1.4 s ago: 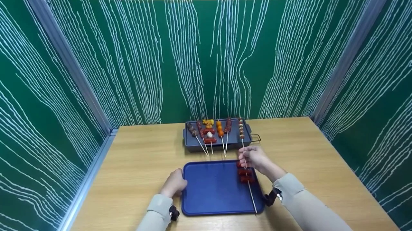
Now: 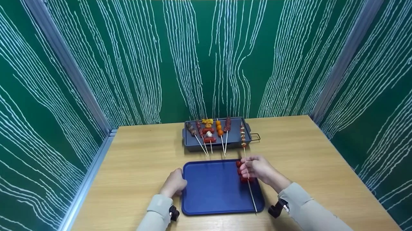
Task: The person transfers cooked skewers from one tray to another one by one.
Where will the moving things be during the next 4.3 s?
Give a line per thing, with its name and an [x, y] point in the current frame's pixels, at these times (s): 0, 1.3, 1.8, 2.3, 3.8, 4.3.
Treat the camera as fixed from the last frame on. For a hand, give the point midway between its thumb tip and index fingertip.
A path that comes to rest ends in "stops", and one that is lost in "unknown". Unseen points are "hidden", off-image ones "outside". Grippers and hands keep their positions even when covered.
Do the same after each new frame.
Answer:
thin skewer with small brown and white pieces: [243, 142] [241, 153] [241, 160] [241, 166] [237, 176] [237, 176]
right hand: [250, 162] [249, 176] [250, 181] [250, 186] [248, 194] [248, 195]

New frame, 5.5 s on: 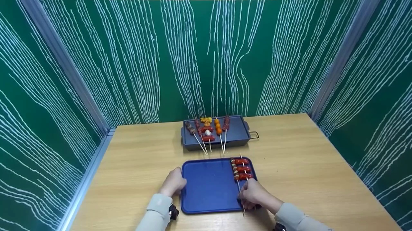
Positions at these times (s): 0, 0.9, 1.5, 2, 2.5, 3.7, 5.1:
right hand: [247, 197] [249, 198] [249, 192] [251, 179] [244, 168] [242, 146] [241, 137]

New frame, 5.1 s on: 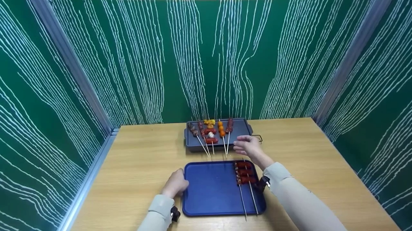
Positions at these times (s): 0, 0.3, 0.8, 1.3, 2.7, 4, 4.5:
right hand: [244, 140] [243, 142] [239, 145] [237, 146] [236, 143] [239, 147] [239, 147]

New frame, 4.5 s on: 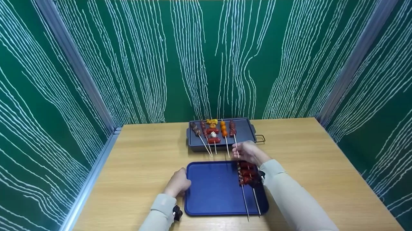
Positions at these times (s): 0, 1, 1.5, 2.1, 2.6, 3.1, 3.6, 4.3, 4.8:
red meat chunk skewer: [233, 132] [236, 131] [238, 131] [241, 128] [241, 128] [242, 128] [240, 129] [239, 133] [237, 137]
right hand: [242, 147] [244, 146] [246, 147] [249, 145] [250, 146] [251, 147] [251, 150] [251, 155] [249, 160]

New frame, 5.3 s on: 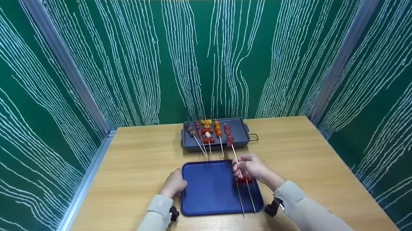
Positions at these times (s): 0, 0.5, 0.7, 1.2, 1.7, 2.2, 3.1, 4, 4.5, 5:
red meat chunk skewer: [230, 140] [230, 144] [231, 147] [233, 152] [233, 158] [230, 164] [228, 173] stops
right hand: [243, 164] [243, 169] [243, 170] [245, 175] [246, 182] [244, 187] [241, 197] stops

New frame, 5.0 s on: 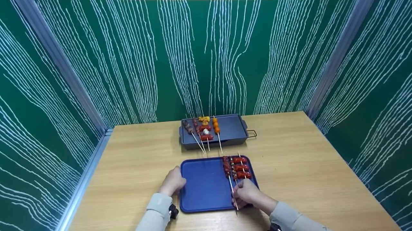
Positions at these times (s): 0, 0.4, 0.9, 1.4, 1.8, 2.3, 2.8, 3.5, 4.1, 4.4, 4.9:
right hand: [242, 194] [241, 194] [243, 191] [245, 179] [245, 169] [242, 158] [239, 150] [234, 140] [232, 138] [230, 139] [228, 141]

